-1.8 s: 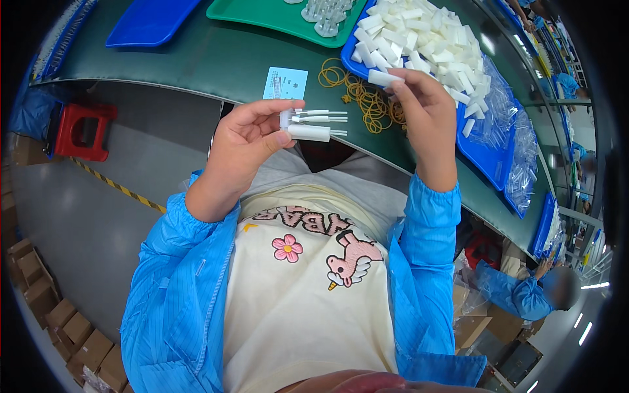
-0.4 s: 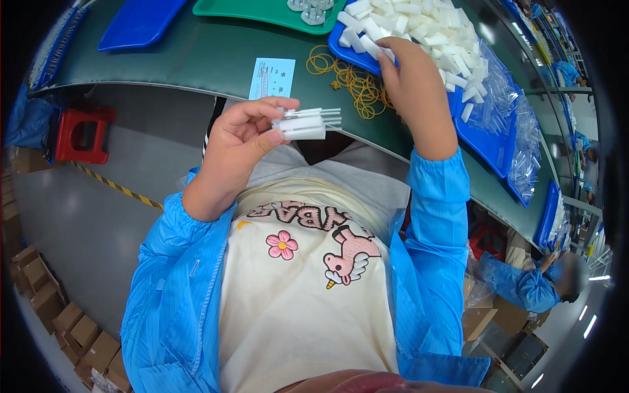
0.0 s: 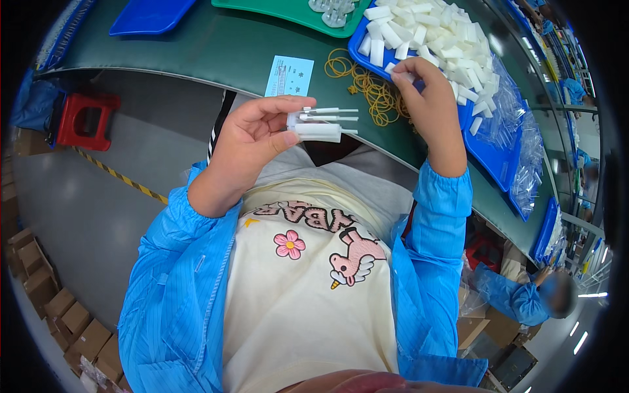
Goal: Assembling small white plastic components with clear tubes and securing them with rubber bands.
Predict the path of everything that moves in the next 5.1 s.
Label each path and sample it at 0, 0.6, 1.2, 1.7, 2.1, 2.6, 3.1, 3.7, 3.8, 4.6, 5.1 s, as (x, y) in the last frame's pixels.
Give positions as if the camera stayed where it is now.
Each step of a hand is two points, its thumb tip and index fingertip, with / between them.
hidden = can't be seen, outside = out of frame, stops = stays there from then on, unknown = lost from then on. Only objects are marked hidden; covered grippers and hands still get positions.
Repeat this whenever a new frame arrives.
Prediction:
white pronged plastic holder: (314, 124) (336, 141) (338, 145) (342, 149) (323, 132) (312, 124) (322, 129) (334, 140) (333, 139) (319, 127) (314, 139)
white foam wedge: (399, 72) (394, 135) (378, 144) (353, 148) (327, 131) hidden hidden hidden hidden hidden hidden
white foam wedge: hidden (407, 67) (407, 67) (407, 67) (407, 67) (388, 63) (398, 93) (373, 141) (375, 138) (322, 132) hidden
left hand: (295, 139)/(303, 101) (316, 154)/(328, 124) (318, 157)/(331, 130) (321, 160)/(337, 135) (305, 149)/(314, 120) (293, 137)/(298, 119) (304, 143)/(314, 109) (315, 153)/(326, 121) (314, 153)/(325, 122) (302, 146)/(309, 113) (289, 153)/(297, 123)
right hand: (398, 76)/(400, 74) (407, 141)/(414, 125) (393, 152)/(400, 137) (374, 158)/(378, 145) (398, 92)/(400, 83) (383, 72)/(389, 59) (411, 100)/(407, 86) (387, 148)/(388, 134) (386, 148)/(388, 134) (406, 99)/(406, 92) (392, 86)/(401, 79)

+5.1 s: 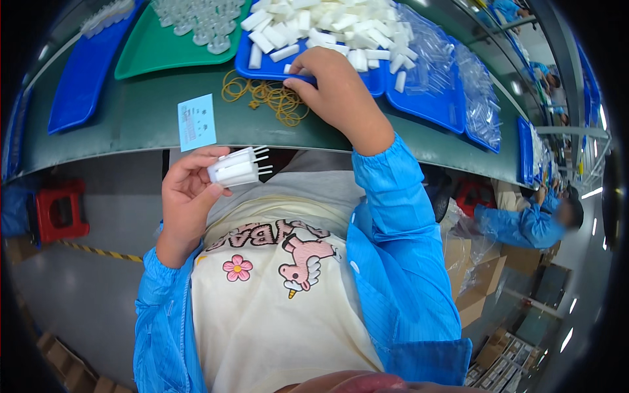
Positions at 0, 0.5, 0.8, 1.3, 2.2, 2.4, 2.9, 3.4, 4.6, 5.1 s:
white pronged plastic holder: (234, 168) (235, 159) (237, 159) (246, 162) (255, 169) (261, 170) (262, 167) (239, 171) (255, 165) (260, 168)
white foam wedge: (294, 69) (307, 63) (291, 113) (280, 142) (278, 162) (265, 171) (246, 175) hidden hidden hidden
left hand: (219, 188)/(213, 160) (222, 179)/(214, 145) (230, 177)/(222, 140) (236, 185)/(229, 152) (249, 191)/(242, 162) (255, 193)/(250, 164) (255, 190)/(251, 158) (229, 191)/(225, 169) (242, 183)/(242, 159) (245, 185)/(246, 155)
right hand: (293, 84)/(299, 72) (330, 63)/(323, 54) (320, 111)/(316, 92) (307, 135)/(302, 124) (313, 141)/(315, 128) (303, 152)/(306, 134) (290, 165)/(292, 155) (393, 65)/(401, 45) (442, 62)/(440, 53) (439, 89)/(441, 76)

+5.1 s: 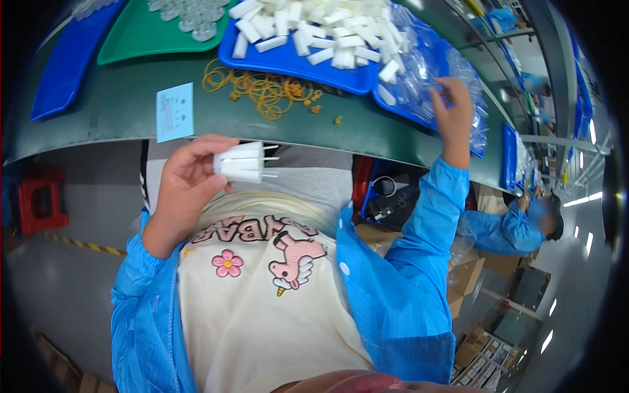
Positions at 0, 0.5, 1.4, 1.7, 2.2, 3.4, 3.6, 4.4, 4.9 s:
white pronged plastic holder: (240, 162) (250, 170) (244, 186) (243, 181) (247, 177) (212, 156) (221, 159) (247, 171) (243, 179)
clear plastic tube: (439, 92) (314, 149) (285, 172) (277, 170) (263, 174) (210, 156) (221, 165) hidden hidden
clear plastic tube: hidden hidden hidden hidden hidden hidden (404, 105) (361, 138) (293, 168)
left hand: (224, 179)/(226, 148) (237, 192)/(239, 159) (235, 209)/(244, 176) (236, 208)/(243, 173) (244, 207)/(252, 174) (188, 167)/(199, 133) (195, 171)/(210, 141) (233, 196)/(236, 162) (235, 206)/(236, 176)
right hand: (432, 92)/(436, 79) (333, 152)/(332, 135) (302, 173)/(306, 155) (293, 179)/(294, 157) (282, 175)/(283, 157) (400, 109)/(416, 93) (400, 118)/(405, 98) (379, 140)/(380, 126) (307, 177)/(308, 155)

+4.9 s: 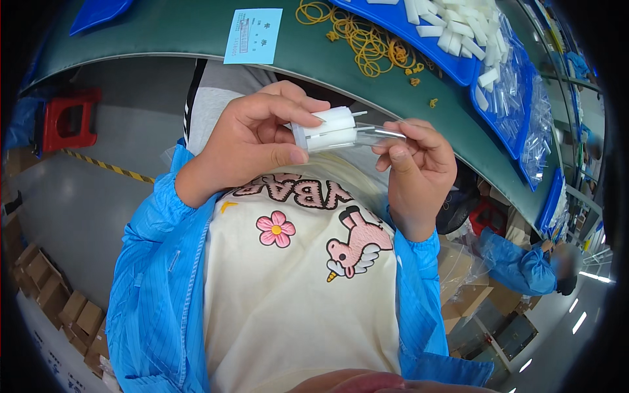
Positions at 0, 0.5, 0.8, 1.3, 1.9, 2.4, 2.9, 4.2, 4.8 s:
white pronged plastic holder: (325, 130) (321, 134) (312, 142) (318, 136) (322, 129) (308, 133) (302, 128) (309, 130) (319, 130)
clear plastic tube: (379, 136) (372, 137) (362, 140) (366, 139) (369, 134) (352, 139) (343, 141) (348, 141) (357, 138)
left hand: (304, 159)/(320, 125) (304, 169)/(326, 125) (293, 176)/(321, 138) (298, 164)/(320, 130) (300, 154)/(327, 125) (296, 146)/(313, 131) (313, 141)/(310, 131) (313, 142)/(321, 118) (295, 133)/(312, 109)
right hand: (391, 150)/(401, 127) (382, 150)/(395, 130) (375, 151)/(386, 130) (377, 154)/(386, 133) (379, 150)/(388, 132) (368, 150)/(375, 135) (361, 156)/(368, 139) (363, 160)/(377, 139) (376, 152)/(388, 132)

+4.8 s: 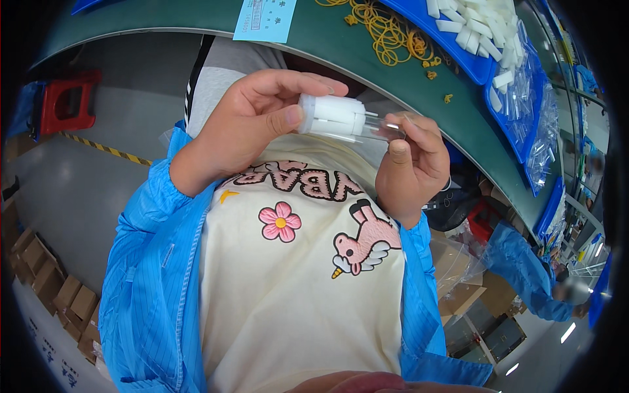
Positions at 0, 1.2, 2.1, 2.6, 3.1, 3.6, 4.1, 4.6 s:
white pronged plastic holder: (332, 116) (334, 134) (333, 125) (328, 142) (336, 140) (302, 126) (318, 102) (333, 112)
clear plastic tube: (370, 128) (345, 140) (341, 131) (328, 144) (336, 145) (296, 136) hidden hidden
clear plastic tube: hidden hidden hidden hidden hidden hidden (522, 114) (417, 120)
left hand: (306, 117)/(325, 94) (306, 174)/(304, 135) (297, 126)/(317, 102) (289, 142)/(323, 115) (298, 138)/(327, 114) (260, 108)/(311, 95) (289, 109)/(305, 79) (303, 142)/(316, 94)
right hand: (388, 143)/(402, 124) (340, 156)/(368, 120) (364, 149)/(385, 117) (349, 178)/(366, 159) (356, 168)/(368, 154) (516, 125)/(523, 121) (509, 114)/(516, 108) (431, 134)/(444, 112)

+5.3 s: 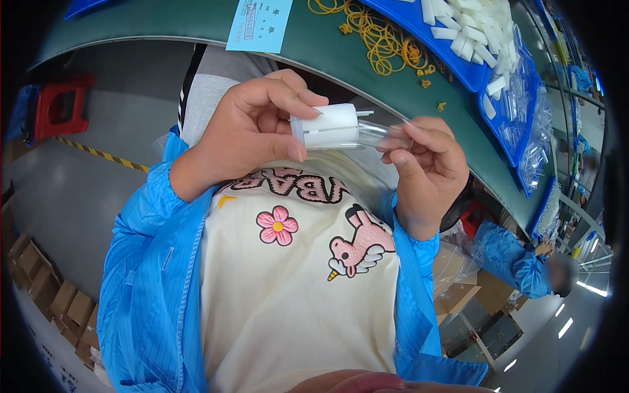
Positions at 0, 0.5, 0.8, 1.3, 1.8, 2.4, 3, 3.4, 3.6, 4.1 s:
white pronged plastic holder: (325, 127) (319, 134) (314, 136) (311, 131) (325, 128) (327, 135) (328, 155) (326, 155) (327, 152) (304, 119)
clear plastic tube: (383, 137) (372, 141) (365, 143) (349, 143) (346, 134) (334, 142) (328, 161) (325, 160) (327, 158) (300, 122)
left hand: (304, 161)/(313, 118) (300, 167)/(326, 129) (293, 163)/(321, 130) (303, 146)/(318, 128) (304, 147)/(320, 121) (297, 172)/(310, 134) (278, 145)/(310, 133) (276, 149)/(307, 133) (282, 150)/(311, 122) (273, 115)/(304, 78)
right hand: (388, 155)/(406, 128) (376, 156)/(397, 136) (370, 160)/(384, 136) (354, 167)/(375, 139) (371, 146)/(395, 124) (332, 154)/(360, 135) (350, 189)/(363, 172) (351, 185)/(358, 171) (367, 183)/(377, 166) (506, 121)/(514, 114)

